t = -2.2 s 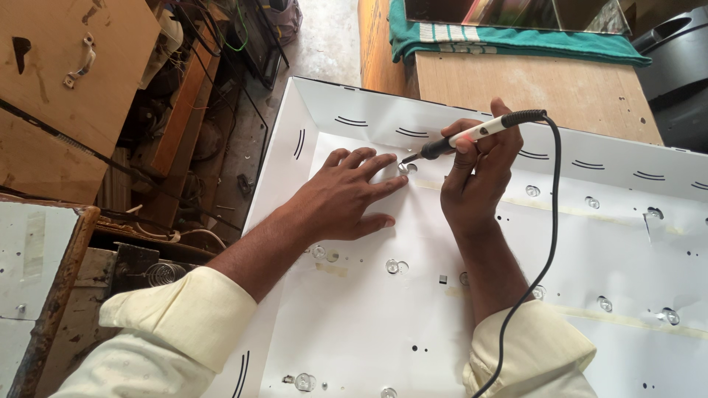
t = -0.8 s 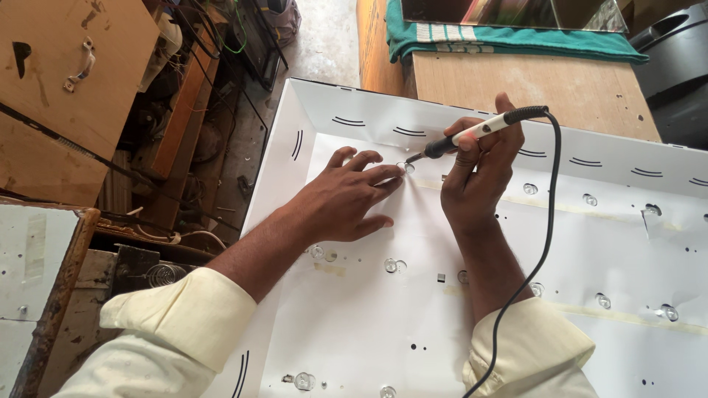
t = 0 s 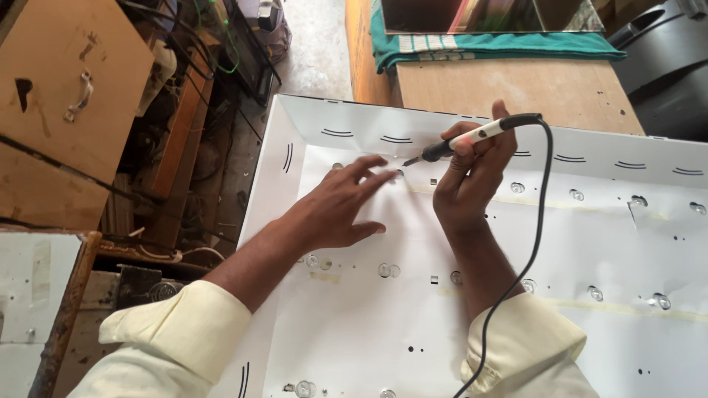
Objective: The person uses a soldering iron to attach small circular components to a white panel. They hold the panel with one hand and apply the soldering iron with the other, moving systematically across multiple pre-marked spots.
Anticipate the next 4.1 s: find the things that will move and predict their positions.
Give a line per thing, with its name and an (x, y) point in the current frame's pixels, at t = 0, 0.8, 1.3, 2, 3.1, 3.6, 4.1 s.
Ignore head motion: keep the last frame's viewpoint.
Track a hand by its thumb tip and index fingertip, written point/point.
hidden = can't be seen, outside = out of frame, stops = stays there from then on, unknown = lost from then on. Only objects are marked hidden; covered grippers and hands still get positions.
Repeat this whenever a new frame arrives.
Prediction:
black and white soldering iron: (469, 137) (572, 126) (530, 135) outside outside outside outside
left hand: (380, 227)/(390, 174) (403, 183)/(403, 182) (222, 138)/(223, 128) (386, 200)/(405, 188) (379, 191)/(381, 195) (389, 199)/(393, 196) (365, 195)/(398, 184)
right hand: (462, 139)/(499, 110) (573, 127)/(607, 105) (531, 137)/(557, 116) outside outside outside outside

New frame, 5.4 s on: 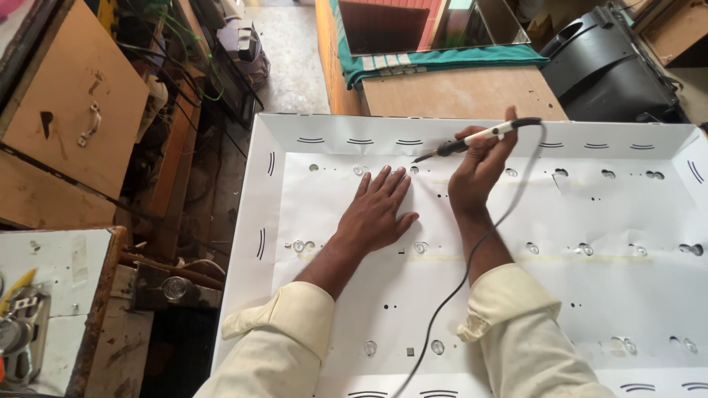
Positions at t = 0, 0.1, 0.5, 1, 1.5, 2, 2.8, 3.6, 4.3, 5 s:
black and white soldering iron: (475, 138) (478, 138) (478, 141) (477, 139) (459, 130) (451, 133) (449, 131) (452, 131) (445, 132) (442, 133)
right hand: (483, 134)/(511, 110) (488, 134)/(518, 111) (488, 135)/(515, 115) (488, 134)/(514, 109) (459, 126)/(481, 101) (451, 129)/(471, 105) (447, 128)/(467, 103) (452, 128)/(471, 101) (443, 129)/(463, 102) (440, 129)/(459, 101)

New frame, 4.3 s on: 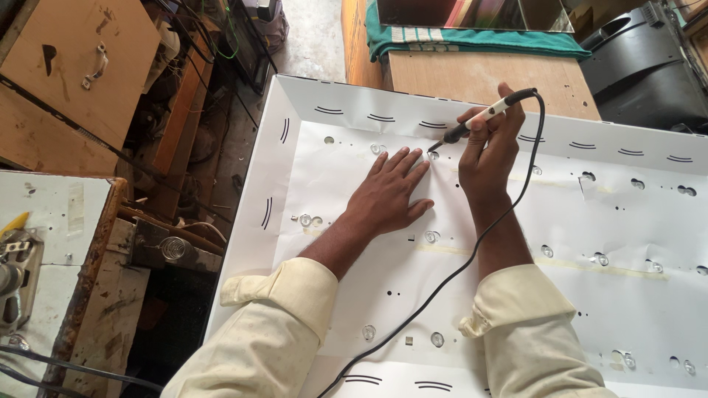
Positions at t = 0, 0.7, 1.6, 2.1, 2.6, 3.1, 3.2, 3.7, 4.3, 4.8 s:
black and white soldering iron: (478, 119) (474, 120) (476, 121) (479, 120) (482, 121) (560, 97) (586, 87) outside outside outside
right hand: (477, 115)/(503, 88) (474, 115)/(499, 86) (476, 115)/(499, 87) (476, 115)/(499, 84) (480, 116)/(504, 86) (564, 92)/(614, 62) (587, 82)/(646, 50) outside outside outside

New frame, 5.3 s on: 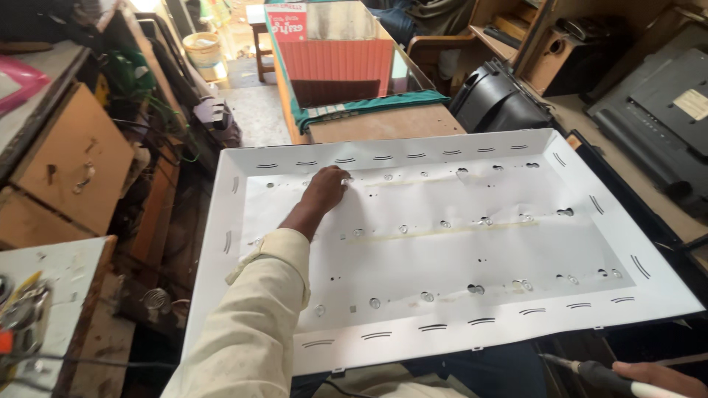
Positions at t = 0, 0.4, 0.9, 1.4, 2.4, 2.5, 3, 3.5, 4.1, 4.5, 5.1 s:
black and white soldering iron: (628, 389) (594, 315) (532, 149) (511, 158) (352, 128) (352, 128) (351, 130) (353, 130) (355, 129) (356, 128) (421, 88)
left hand: (345, 186)/(349, 178) (341, 183)/(345, 184) (341, 181)/(345, 183) (347, 184)/(348, 180) (345, 194)/(336, 175) (344, 194)/(335, 175) unknown
right hand: (640, 331)/(637, 324) (611, 297)/(594, 270) (532, 152)/(576, 122) (506, 152)/(536, 136) (348, 125)/(358, 106) (348, 125)/(358, 106) (348, 128)/(355, 107) (350, 127)/(357, 106) (353, 126)/(360, 105) (354, 124)/(362, 104) (419, 93)/(438, 67)

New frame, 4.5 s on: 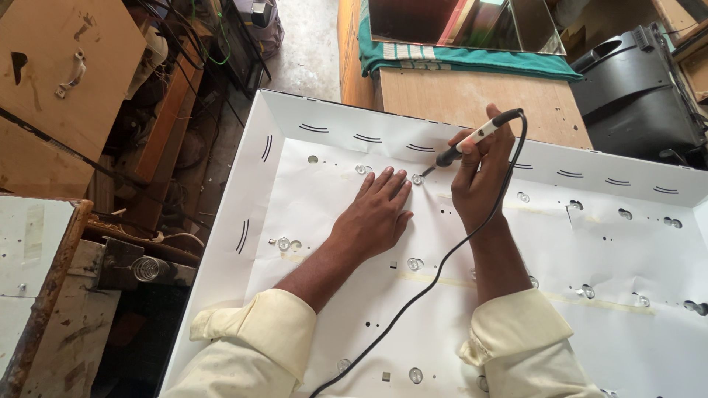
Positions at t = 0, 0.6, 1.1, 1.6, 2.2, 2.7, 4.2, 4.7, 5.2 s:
black and white soldering iron: (468, 142) (642, 147) outside outside outside (690, 288) outside outside outside
right hand: (469, 137)/(492, 107) (638, 159)/(698, 118) outside outside outside (692, 289)/outside outside outside outside

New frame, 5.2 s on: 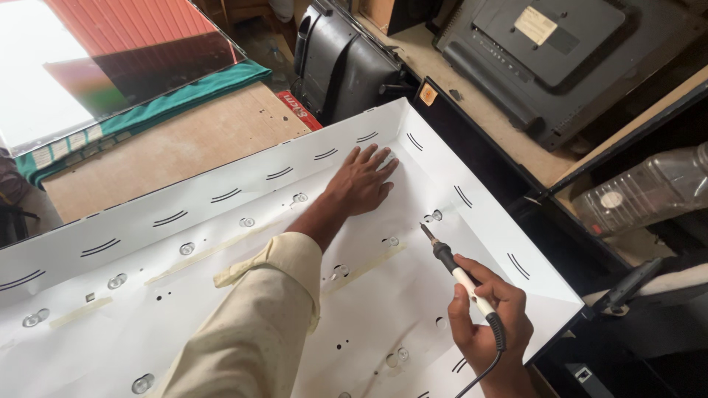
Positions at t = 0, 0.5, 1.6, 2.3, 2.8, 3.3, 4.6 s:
black and white soldering iron: (462, 279) (473, 286) (501, 283) (500, 280) (506, 283) (518, 288) (538, 368)
left hand: (390, 185)/(395, 159) (393, 167)/(396, 167) (397, 160)/(405, 161) (398, 164)/(405, 164) (401, 164)/(406, 162) (396, 169)/(408, 164) (302, 366)/(303, 302)
right hand: (457, 285)/(482, 283) (468, 293)/(496, 292) (497, 291)/(527, 292) (495, 285)/(526, 290) (500, 287)/(533, 291) (511, 292)/(548, 297) (534, 369)/(567, 379)

